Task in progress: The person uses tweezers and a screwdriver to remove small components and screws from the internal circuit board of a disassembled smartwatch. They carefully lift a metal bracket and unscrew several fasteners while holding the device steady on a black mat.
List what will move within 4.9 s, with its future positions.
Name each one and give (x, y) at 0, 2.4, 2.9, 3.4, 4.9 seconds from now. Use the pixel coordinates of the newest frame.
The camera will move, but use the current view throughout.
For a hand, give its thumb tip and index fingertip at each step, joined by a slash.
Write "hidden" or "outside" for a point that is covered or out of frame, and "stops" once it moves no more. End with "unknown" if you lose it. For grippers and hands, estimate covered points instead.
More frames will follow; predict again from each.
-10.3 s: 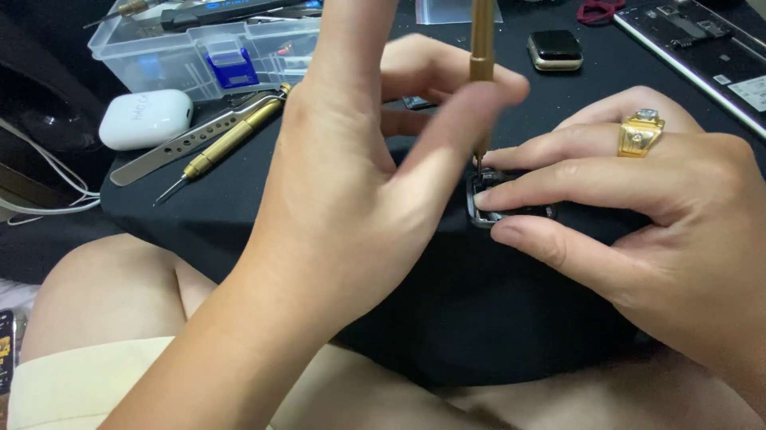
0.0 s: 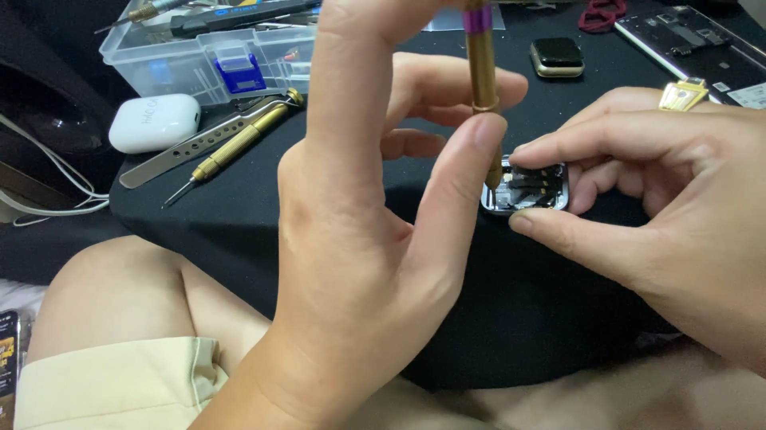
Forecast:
gold screwdriver with purple band: (483, 86) (485, 90) (502, 102) (496, 105) (442, 132)
left hand: (428, 127)/(422, 81) (429, 140)/(470, 107) (437, 157)/(489, 125) (436, 160)/(497, 130) (548, 251)/(462, 182)

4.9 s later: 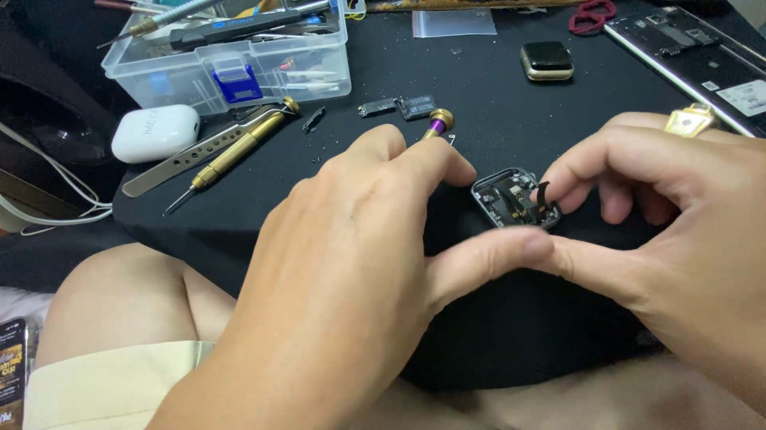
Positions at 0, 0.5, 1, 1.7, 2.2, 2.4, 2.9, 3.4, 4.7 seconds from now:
gold screwdriver with purple band: (432, 134) (440, 127) (333, 43) (371, 61) (572, 116) (565, 118) stops
open smartwatch case with circuit board: hidden (515, 196) (509, 200) (514, 198) (521, 214) (520, 211) (514, 208) (504, 198) (495, 206)
small rectangular dark metal watch module: (378, 107) (378, 107) (378, 107) (378, 107) (378, 107) (378, 107) (378, 107) (386, 111) (434, 157)
left hand: (538, 247)/(455, 182) (504, 242)/(465, 181) (370, 108)/(376, 102) (364, 87)/(387, 7) (534, 108)/(565, 105) (485, 80)/(511, 72) (364, 105)/(356, 101) (363, 108)/(360, 105) (407, 171)/(403, 183)

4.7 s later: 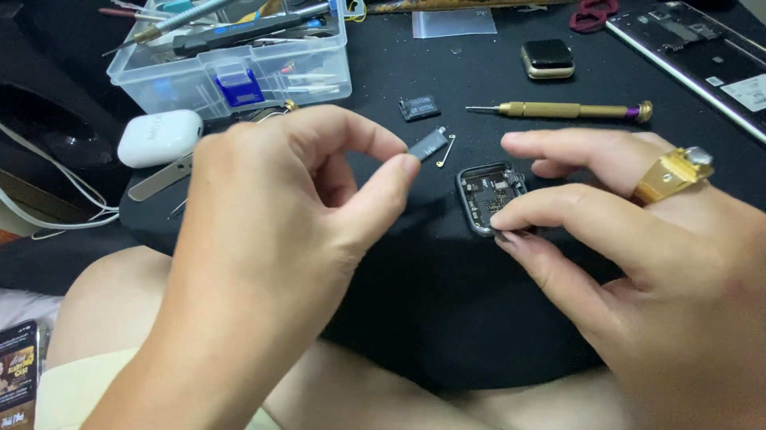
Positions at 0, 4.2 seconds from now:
open smartwatch case with circuit board: (493, 198) (528, 190)
small rectangular dark metal watch module: (427, 145) (416, 78)
left hand: (406, 164)/(402, 177) (392, 66)/(381, 72)
right hand: (489, 212)/(494, 204) (500, 228)/(574, 121)

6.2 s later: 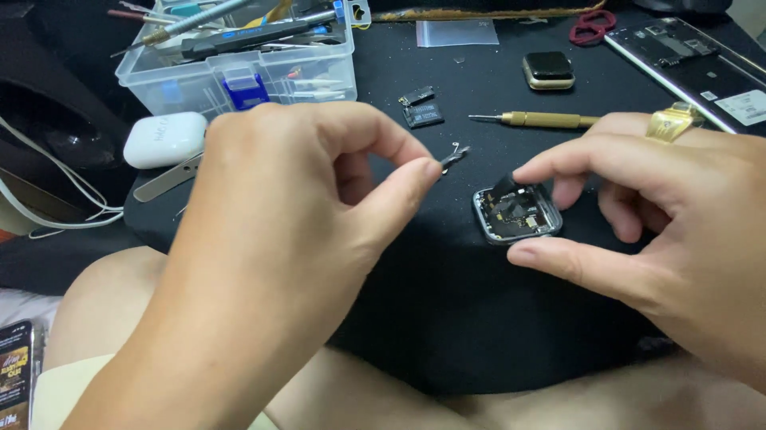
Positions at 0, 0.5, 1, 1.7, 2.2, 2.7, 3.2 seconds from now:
small narrow black bracket: (451, 158) (492, 175) hidden hidden hidden hidden hidden
left hand: (428, 168)/(422, 192) (460, 174)/(453, 183) (424, 194)/(421, 189) (452, 196)/(455, 208) (475, 197)/(478, 214) (489, 198)/(472, 204) (488, 193)/(477, 209)

